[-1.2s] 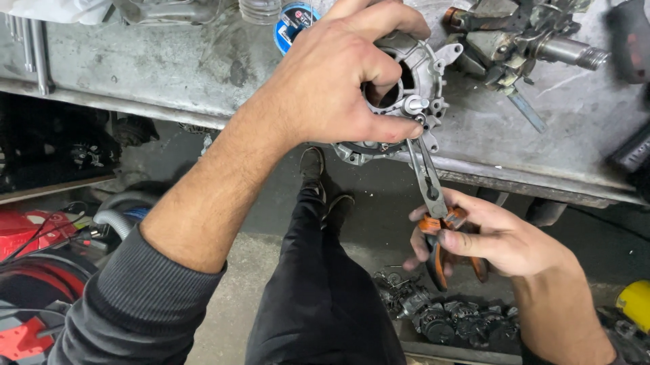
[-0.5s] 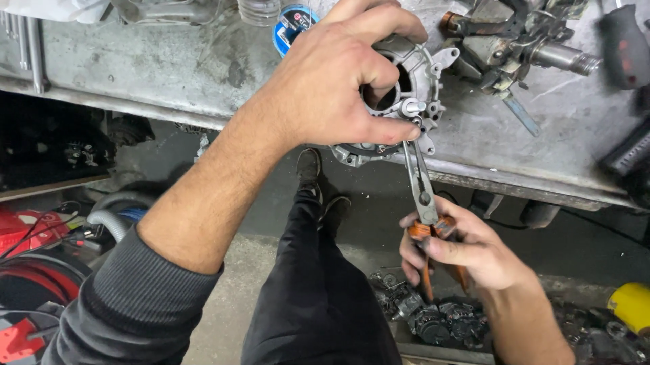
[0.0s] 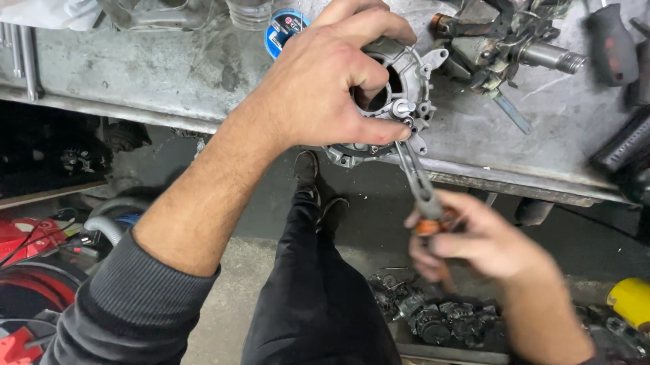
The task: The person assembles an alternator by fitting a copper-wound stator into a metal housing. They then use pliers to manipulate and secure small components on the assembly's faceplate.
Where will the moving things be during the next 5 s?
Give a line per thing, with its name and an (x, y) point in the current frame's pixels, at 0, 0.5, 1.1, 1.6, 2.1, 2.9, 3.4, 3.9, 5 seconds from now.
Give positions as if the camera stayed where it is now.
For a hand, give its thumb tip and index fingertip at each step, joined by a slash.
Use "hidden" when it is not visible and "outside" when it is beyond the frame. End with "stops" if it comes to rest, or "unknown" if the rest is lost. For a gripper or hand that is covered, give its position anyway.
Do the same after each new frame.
orange-handled needle-nose pliers: (430, 207) (481, 161) (444, 203) (392, 215) (418, 237) (451, 196) (457, 179) (456, 185) (456, 187)
left hand: (393, 137)/(350, 105) (392, 135)/(350, 103) (393, 119)/(348, 104) (389, 118)/(345, 104) (372, 144)/(345, 106) (359, 160)/(355, 103) (364, 165)/(360, 104) stops
right hand: (431, 246)/(413, 228) (488, 184)/(484, 186) (437, 245)/(429, 229) (365, 236)/(364, 227) (411, 266)/(396, 249) (444, 230)/(430, 206) (451, 213)/(457, 185) (455, 225)/(444, 201) (458, 222)/(447, 209)

